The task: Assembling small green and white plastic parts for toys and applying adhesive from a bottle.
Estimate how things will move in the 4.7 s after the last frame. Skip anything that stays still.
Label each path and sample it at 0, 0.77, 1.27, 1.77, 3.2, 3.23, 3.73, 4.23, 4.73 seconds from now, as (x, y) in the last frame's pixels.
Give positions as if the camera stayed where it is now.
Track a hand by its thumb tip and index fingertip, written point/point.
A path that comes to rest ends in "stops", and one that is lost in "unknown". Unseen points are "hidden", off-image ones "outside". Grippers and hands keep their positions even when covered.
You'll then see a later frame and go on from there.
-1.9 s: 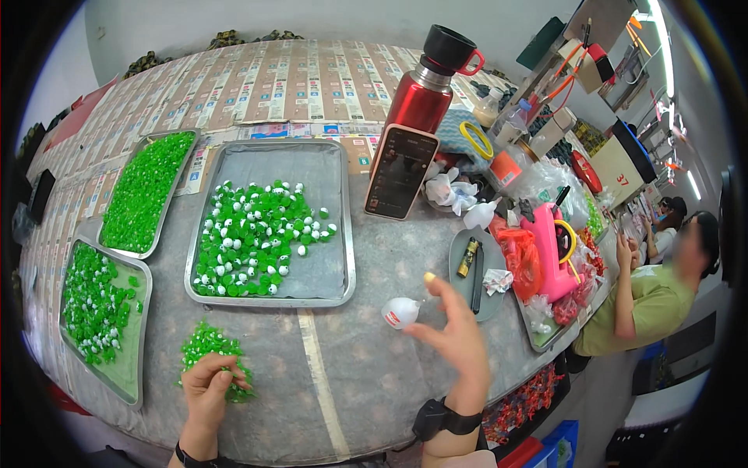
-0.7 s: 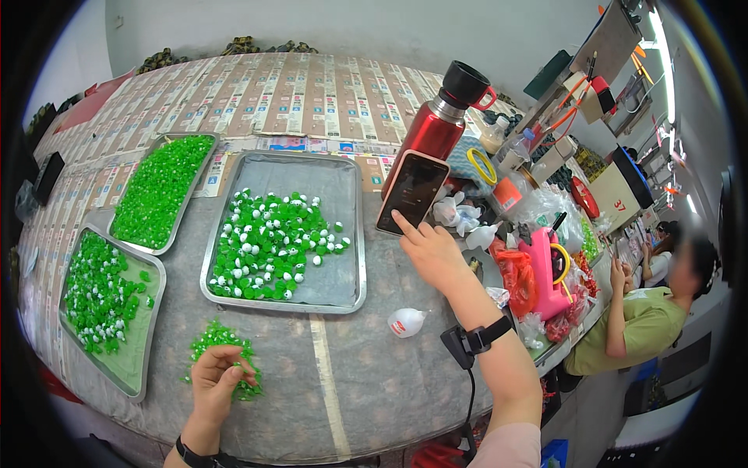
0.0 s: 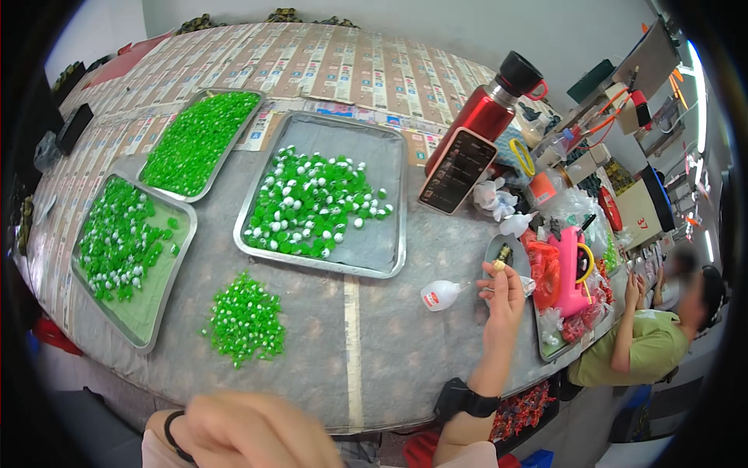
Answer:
right hand: (503, 273)/(496, 266) (479, 280)/(473, 274) (476, 280)/(469, 276) (473, 282)/(467, 275) (466, 283)/(462, 278) (466, 283)/(462, 278) (469, 283)/(463, 279) (469, 280)/(460, 278) (465, 292)/(454, 275)

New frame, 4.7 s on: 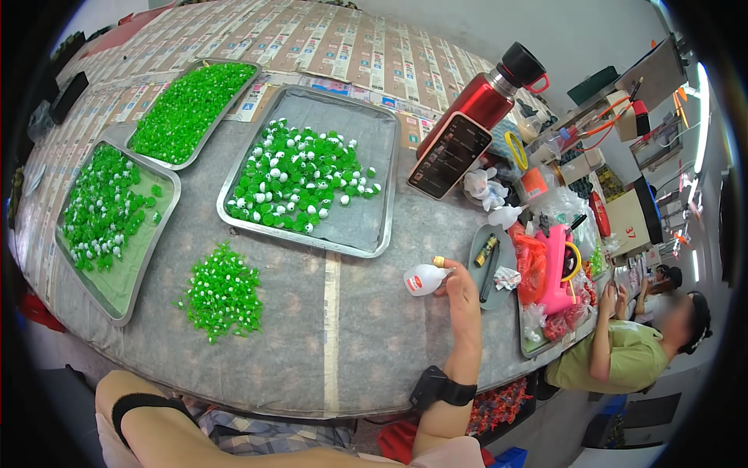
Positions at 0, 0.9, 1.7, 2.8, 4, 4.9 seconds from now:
small green plastic toy part: hidden (294, 343) (300, 326) (294, 325) hidden (293, 328)
left hand: outside (301, 352)/(318, 340) (301, 330)/(317, 322) (291, 324)/(308, 316) unknown
right hand: (450, 278)/(439, 260) (414, 288)/(427, 271) (432, 280)/(431, 265) (452, 217)/(457, 208) (451, 198)/(456, 188) (451, 172)/(488, 156)

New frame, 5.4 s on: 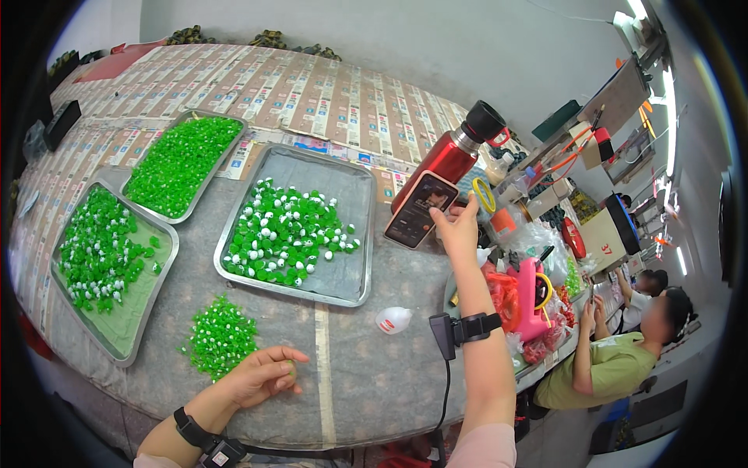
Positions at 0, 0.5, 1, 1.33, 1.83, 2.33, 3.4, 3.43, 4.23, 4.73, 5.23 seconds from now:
right hand: (433, 212)/(472, 196) (461, 193)/(484, 189) (447, 170)/(450, 172) (430, 179)/(466, 197) (427, 183)/(476, 198) (426, 182)/(475, 196) (425, 183)/(473, 194) (425, 183)/(473, 194) (417, 196)/(471, 212) (417, 198)/(472, 205) (421, 189)/(479, 202)

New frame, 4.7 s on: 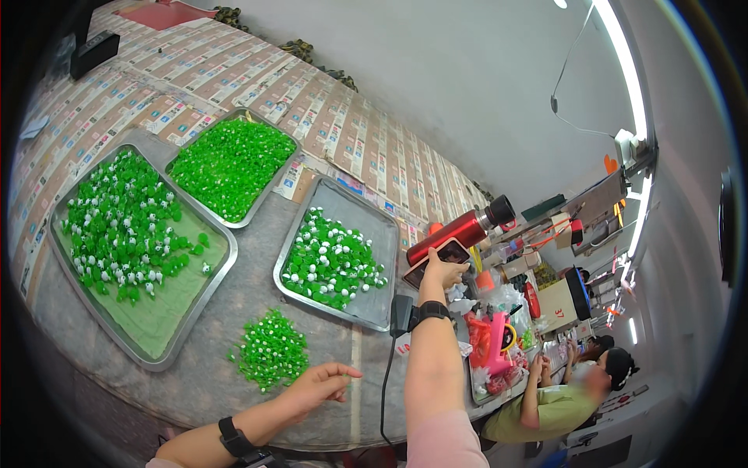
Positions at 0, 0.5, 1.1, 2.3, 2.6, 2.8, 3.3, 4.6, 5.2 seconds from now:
white glue bottle with red label: (403, 347) (403, 347) (403, 347) (414, 332) (436, 347) (418, 361) (395, 366) (401, 363) (406, 359)
left hand: (348, 381)/(360, 377) (348, 379)/(357, 373) (352, 386)/(352, 385) (327, 359)/(330, 358) (321, 363)/(327, 359) (320, 363)/(324, 361) stops
right hand: (431, 251)/(471, 265) (435, 246)/(475, 263) (475, 347)/(482, 332) (415, 343)/(412, 324) (447, 358)/(443, 338) (427, 376)/(424, 356) (391, 391)/(405, 359) (410, 379)/(408, 362) (419, 372)/(420, 352)

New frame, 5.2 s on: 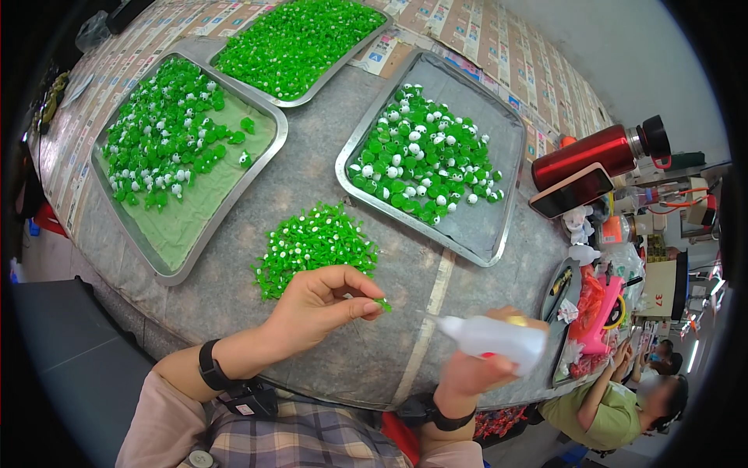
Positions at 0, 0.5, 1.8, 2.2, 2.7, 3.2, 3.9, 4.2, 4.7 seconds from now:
white glue bottle with red label: (497, 339) (531, 290) stops
small green plastic toy part: (383, 304) (381, 299) (383, 300) (381, 302) (382, 290) (384, 294) (384, 305) (368, 283) hidden
white panda figure with green base: hidden hidden hidden (506, 182) (402, 293) (396, 297) (390, 306) (375, 289) hidden
left hand: (373, 305)/(376, 296) (372, 299)/(373, 292) (373, 298)/(378, 293) (368, 299)/(375, 293) (370, 287)/(372, 281) (370, 292)/(377, 287) (375, 312)/(375, 300) (354, 282)/(354, 273) (303, 230)/(332, 214)
right hand: (508, 362)/(522, 319) (523, 291)/(537, 277) (504, 142)/(500, 130) (511, 183)/(507, 171) (404, 304)/(405, 279) (400, 307)/(408, 288) (393, 312)/(391, 289) (407, 300)/(407, 274) (383, 259)/(388, 252)

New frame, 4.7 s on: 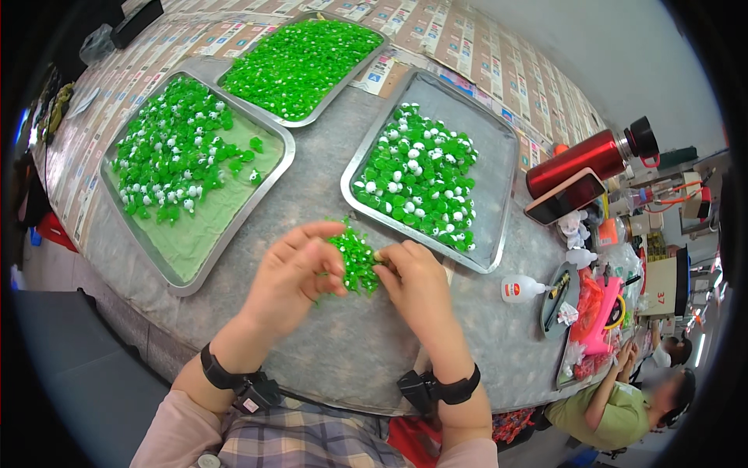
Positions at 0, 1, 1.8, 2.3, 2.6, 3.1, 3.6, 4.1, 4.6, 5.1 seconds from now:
white glue bottle with red label: (520, 289) (523, 289) (466, 333) (454, 331) (459, 327) (466, 334) (550, 284) (523, 285) stops
small green plastic toy part: (374, 262) (380, 300) (383, 300) (385, 301) (384, 300) (383, 297) (381, 297) (381, 299) (381, 301) hidden
white panda figure with green base: hidden hidden hidden hidden hidden hidden hidden hidden (454, 269) (388, 293)
left hand: (313, 241)/(338, 226) (371, 300)/(384, 289) (374, 297)/(378, 294) (375, 297)/(380, 298) (374, 297)/(378, 299) (372, 298)/(378, 290) (372, 298)/(377, 289) unknown
right hand: (386, 268)/(390, 262) (509, 292)/(525, 281) (444, 376)/(501, 323) (433, 368)/(491, 323) (446, 363)/(495, 319) (479, 371)/(494, 325) (548, 290)/(559, 270) (542, 277)/(558, 268) (454, 278)/(459, 253) (393, 300)/(393, 279)

